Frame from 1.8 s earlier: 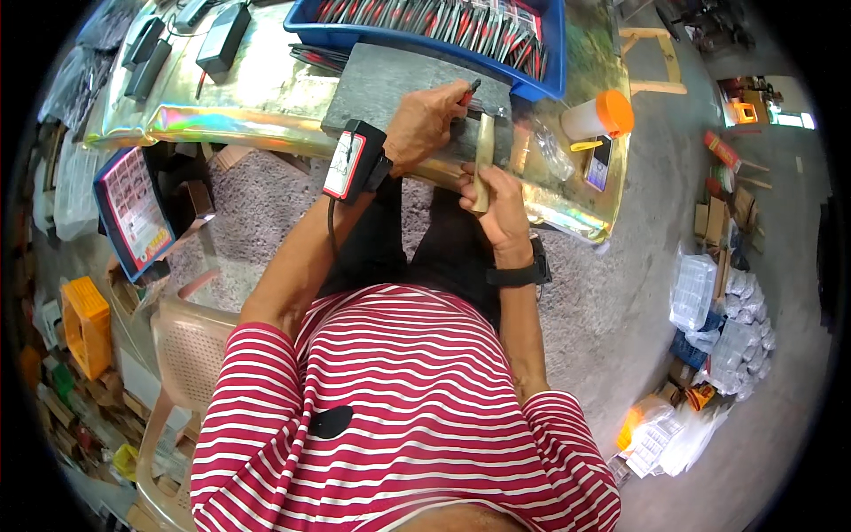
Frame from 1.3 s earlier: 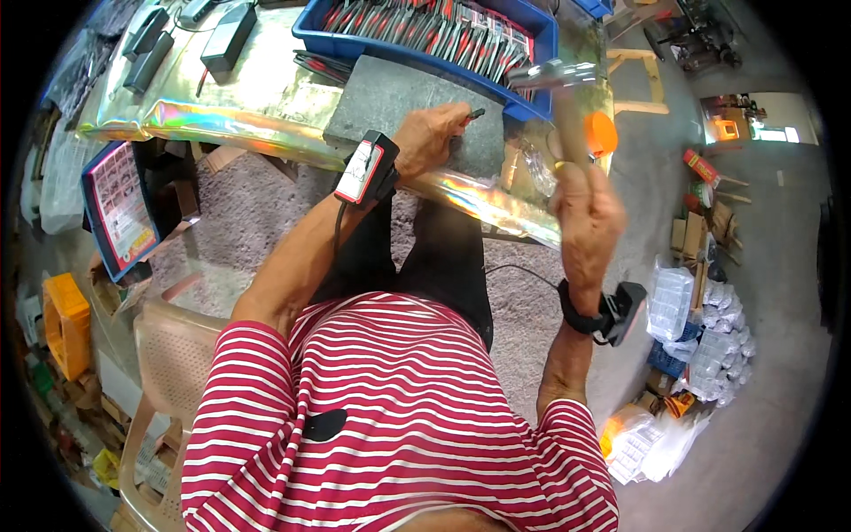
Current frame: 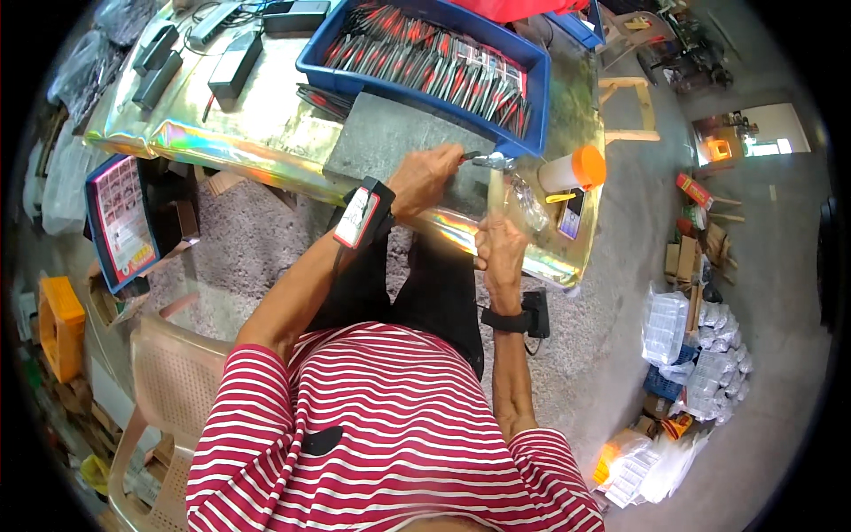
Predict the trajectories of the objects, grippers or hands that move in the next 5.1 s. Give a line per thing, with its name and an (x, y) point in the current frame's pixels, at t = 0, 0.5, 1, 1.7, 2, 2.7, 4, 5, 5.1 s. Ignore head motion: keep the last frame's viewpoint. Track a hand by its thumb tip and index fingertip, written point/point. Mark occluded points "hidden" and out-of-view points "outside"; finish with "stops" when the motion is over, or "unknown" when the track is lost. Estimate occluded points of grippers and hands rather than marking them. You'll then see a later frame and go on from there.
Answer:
wooden-handled hammer: (497, 197) (477, 200) (470, 199) stops
red and black tweezers: (467, 157) (431, 47) hidden hidden hidden hidden hidden hidden hidden
left hand: (450, 165)/(455, 158) (443, 70)/(438, 70) (425, 73)/(418, 59) (297, 111)/(294, 99) (305, 117)/(305, 108) (322, 121)/(332, 105) (329, 124)/(329, 109) (331, 119)/(313, 110) (330, 121)/(311, 112)
right hand: (496, 209)/(481, 228) (473, 210)/(453, 229) (506, 215)/(502, 221) (506, 204)/(508, 203) (505, 202)/(509, 193) (507, 202)/(506, 208) (504, 204)/(501, 199) (504, 216)/(505, 214) (503, 217)/(504, 215)

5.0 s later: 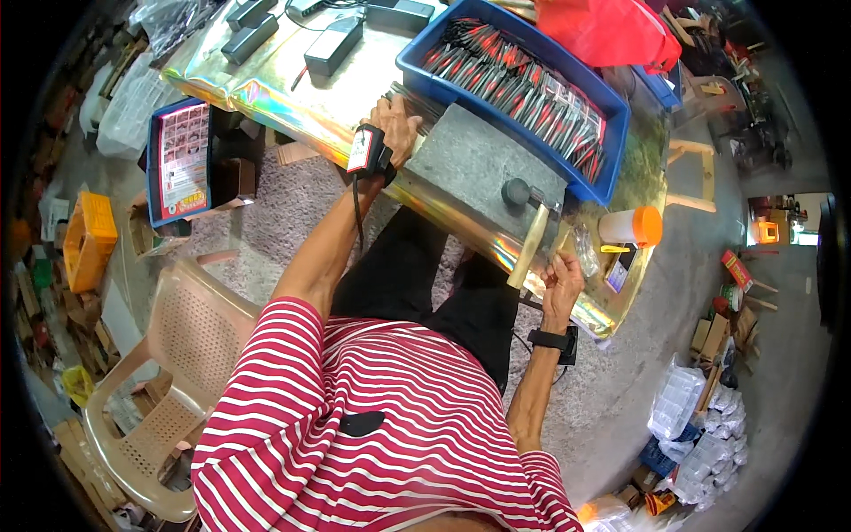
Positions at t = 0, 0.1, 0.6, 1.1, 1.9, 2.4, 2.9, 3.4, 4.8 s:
red and black tweezers: hidden hidden hidden hidden (412, 150) (459, 195) (474, 200) (477, 196) (518, 162)
left hand: (416, 121)/(401, 108) (416, 122)/(399, 109) (405, 119)/(394, 106) (400, 125)/(389, 109) (416, 143)/(416, 147) (459, 185)/(469, 197) (476, 191)/(481, 198) (493, 203)/(488, 201) (524, 179)/(524, 179)
right hand: (559, 255)/(560, 253) (557, 256)/(558, 254) (546, 262)/(547, 258) (544, 261)/(544, 256) (542, 239)/(540, 227) (503, 237)/(500, 223) (513, 239)/(512, 229) (511, 240)/(514, 230) (540, 256)/(528, 257)

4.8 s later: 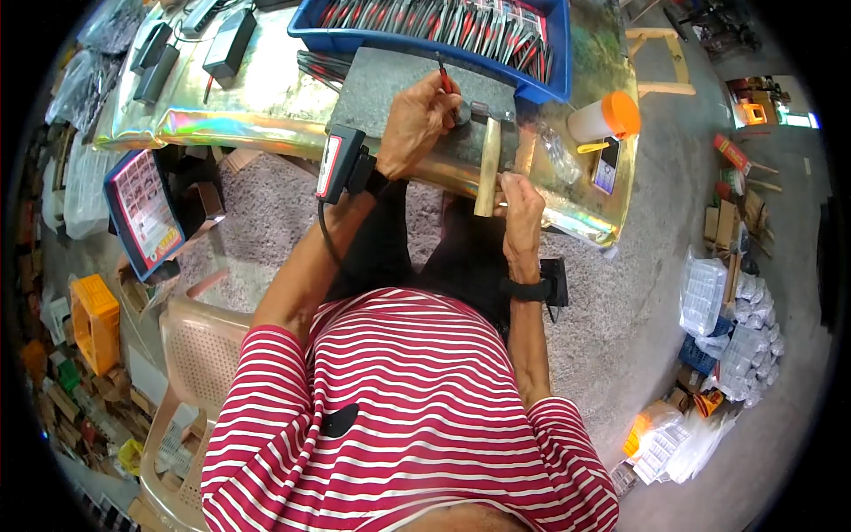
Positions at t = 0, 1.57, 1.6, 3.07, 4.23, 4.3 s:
wooden-handled hammer: (491, 153) (555, 121) (547, 120) (502, 139) (492, 150) (492, 150)
red and black tweezers: (447, 84) (479, 100) (479, 99) (468, 88) outside hidden
left hand: (460, 98)/(460, 99) (463, 110)/(467, 104) (464, 109)/(467, 104) (463, 105)/(466, 98) (444, 21)/(436, 6) (445, 20)/(440, 6)
right hand: (507, 175)/(496, 180) (557, 157)/(553, 160) (559, 158)/(557, 159) (509, 156)/(492, 171) (541, 145)/(536, 141) (545, 144)/(541, 141)

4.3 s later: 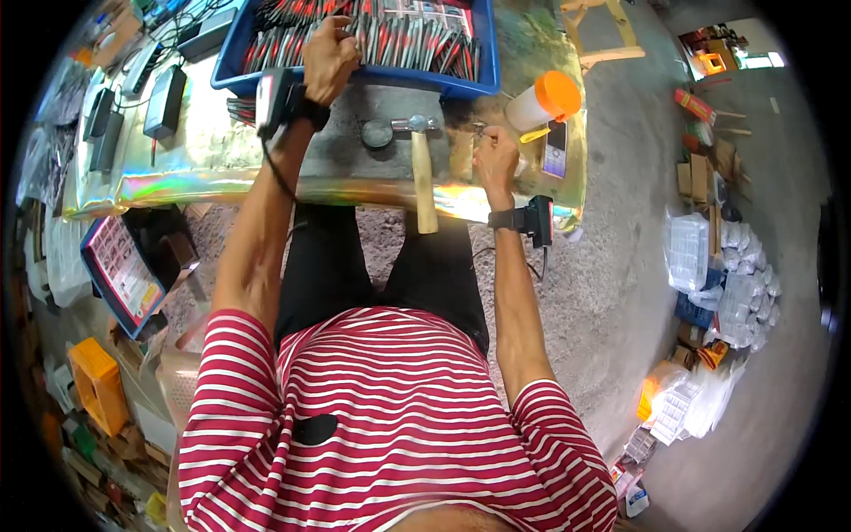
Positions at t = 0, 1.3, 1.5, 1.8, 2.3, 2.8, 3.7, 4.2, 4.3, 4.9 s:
red and black tweezers: hidden hidden hidden (235, 127) (236, 133) (344, 164) (343, 170) (342, 157) (344, 157) (337, 133)
left hand: (356, 36)/(350, 22) (206, 174)/(205, 175) (250, 142)/(241, 137) (245, 126)/(224, 124) (245, 135)/(249, 123) (342, 164)/(354, 151) (341, 169)/(357, 157) (356, 171)/(363, 158) (358, 170)/(366, 158) (361, 142)/(363, 140)
right hand: (486, 137)/(482, 134) (472, 126)/(475, 130) (477, 128)/(478, 132) (478, 128)/(477, 128) (480, 132)/(480, 131) (425, 158)/(420, 153) (395, 188)/(392, 166) (398, 189)/(401, 171) (399, 187)/(403, 172) (389, 166)/(391, 160)

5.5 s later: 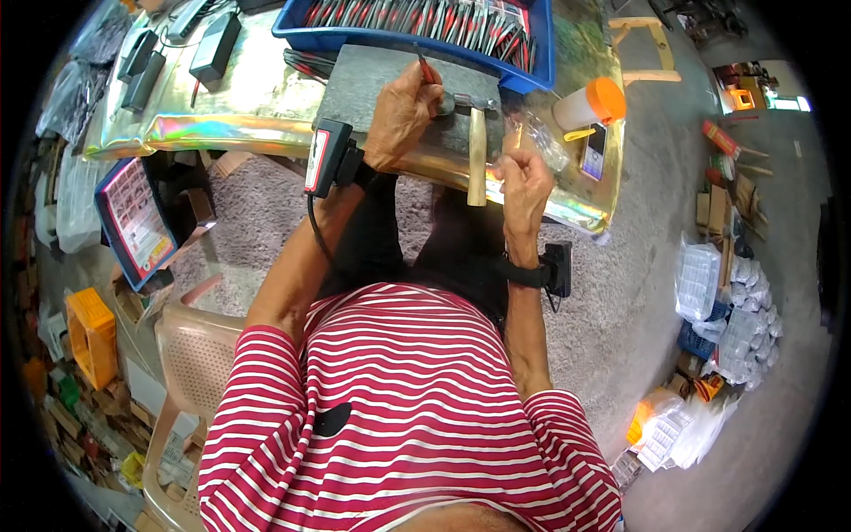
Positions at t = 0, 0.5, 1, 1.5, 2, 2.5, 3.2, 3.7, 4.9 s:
wooden-handled hammer: (477, 144) (477, 143) (477, 144) (494, 138) (518, 112) (519, 107) (524, 125) (482, 139) (465, 135)
red and black tweezers: (428, 73) (426, 74) (434, 78) (458, 91) (461, 90) (465, 92) (471, 94) outside hidden
left hand: (438, 87)/(439, 87) (439, 89)/(438, 88) (441, 92)/(439, 90) (442, 104)/(450, 94) (450, 102)/(453, 95) (449, 103)/(453, 97) (451, 106)/(459, 97) (431, 15)/(426, 17) (328, 44)/(325, 34)
right hand: (505, 156)/(505, 158) (478, 162)/(473, 173) (479, 158)/(468, 171) (501, 151)/(487, 162) (537, 150)/(547, 142) (541, 149)/(547, 140) (528, 152)/(526, 163) (487, 157)/(470, 173) (530, 137)/(531, 137)

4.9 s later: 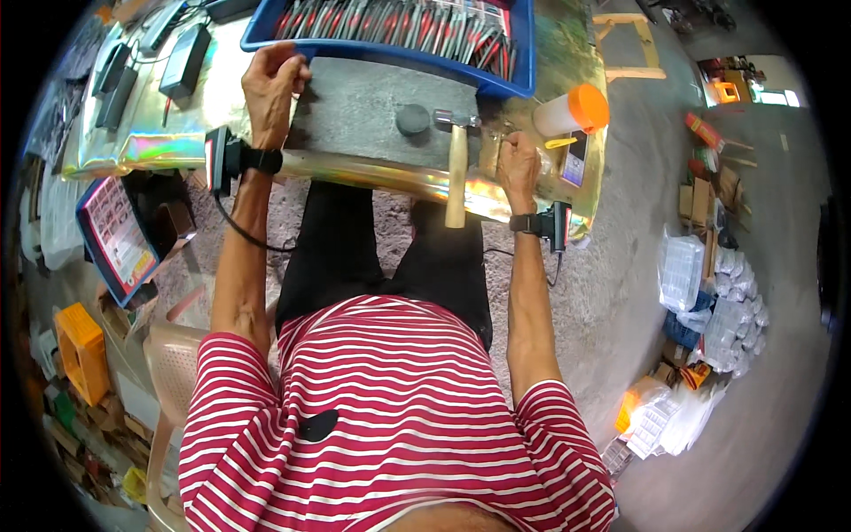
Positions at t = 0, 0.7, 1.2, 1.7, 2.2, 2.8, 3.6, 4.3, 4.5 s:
red and black tweezers: hidden hidden hidden hidden (251, 97) (369, 146) (377, 151) (387, 106) (396, 88)
left hand: (299, 55)/(296, 44) (259, 103)/(265, 91) (289, 96)/(295, 88) (277, 97)/(268, 91) (257, 98)/(261, 100) (371, 146)/(378, 131) (389, 152)/(400, 152) (407, 125)/(405, 122) (413, 107)/(410, 105)
right hand: (510, 143)/(510, 143) (507, 143)/(518, 136) (512, 138)/(517, 148) (512, 144)/(514, 149) (516, 139)/(516, 138) (425, 172)/(418, 162) (430, 179)/(425, 163) (430, 155)/(430, 139) (447, 152)/(449, 135)

